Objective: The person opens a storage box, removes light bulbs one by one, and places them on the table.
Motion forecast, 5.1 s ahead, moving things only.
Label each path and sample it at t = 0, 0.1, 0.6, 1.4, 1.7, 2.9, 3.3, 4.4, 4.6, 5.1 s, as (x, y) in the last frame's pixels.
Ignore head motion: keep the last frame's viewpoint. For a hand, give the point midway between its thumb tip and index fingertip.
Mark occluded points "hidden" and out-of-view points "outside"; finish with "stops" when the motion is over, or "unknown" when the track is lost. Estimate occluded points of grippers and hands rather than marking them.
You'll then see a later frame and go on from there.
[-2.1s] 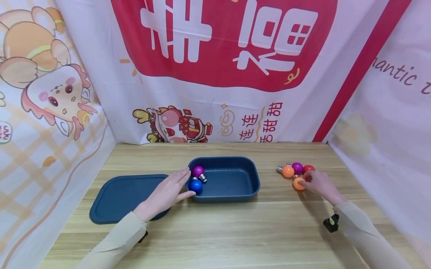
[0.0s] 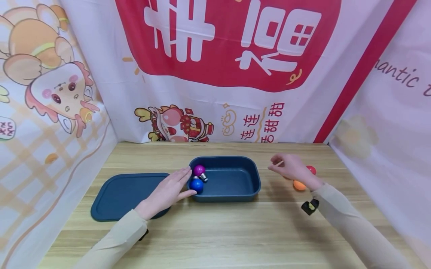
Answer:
purple light bulb: (200, 172) (200, 172) (200, 172) (200, 172) (200, 172) (200, 172) (199, 174) (210, 173) (213, 172) (224, 167)
right hand: (266, 164) (262, 164) (244, 165) (217, 168) (210, 168) (199, 171) (194, 173) (206, 171) (209, 170) (220, 167)

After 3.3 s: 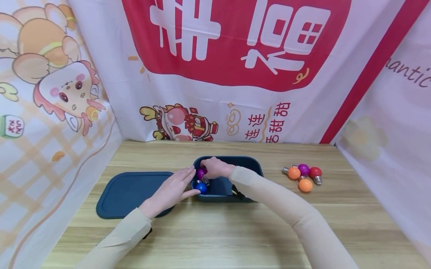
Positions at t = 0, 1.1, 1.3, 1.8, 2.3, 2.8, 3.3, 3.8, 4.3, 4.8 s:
purple light bulb: (203, 174) (214, 173) (217, 172) (228, 167) (245, 162) (266, 160) (284, 162) (300, 162) (317, 165) (330, 174)
right hand: (198, 173) (210, 171) (214, 170) (224, 167) (241, 161) (261, 160) (278, 161) (295, 161) (312, 163) (325, 172)

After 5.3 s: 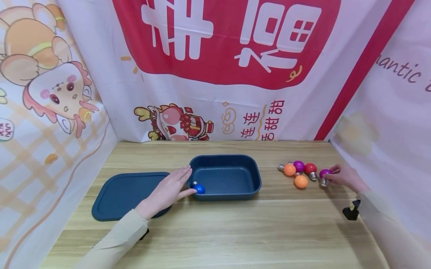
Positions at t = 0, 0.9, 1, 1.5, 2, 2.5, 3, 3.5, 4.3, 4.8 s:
right hand: (323, 175) (319, 175) (320, 175) (324, 171) (322, 165) (305, 161) (285, 160) (265, 160) (235, 167) (220, 175)

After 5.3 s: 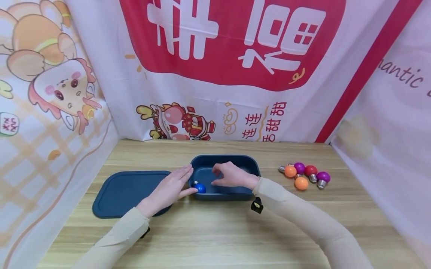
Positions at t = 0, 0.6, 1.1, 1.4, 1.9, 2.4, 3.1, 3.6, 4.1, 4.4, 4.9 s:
blue light bulb: (200, 188) (200, 188) (200, 186) (201, 184) (202, 186) (211, 183) (230, 176) (251, 173) (269, 174) (281, 175) (300, 178)
right hand: (209, 178) (199, 184) (197, 187) (197, 188) (199, 187) (208, 183) (228, 176) (247, 173) (267, 174) (278, 174) (296, 178)

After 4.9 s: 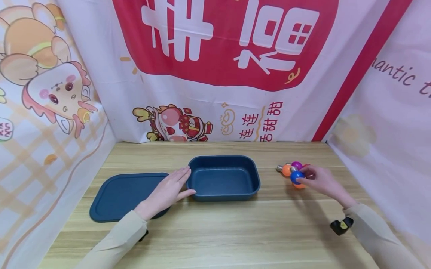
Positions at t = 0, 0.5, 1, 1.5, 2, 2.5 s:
blue light bulb: (297, 177) (312, 181) (314, 189) (313, 190) (311, 190) hidden
right hand: (293, 177) (307, 182) (311, 188) stops

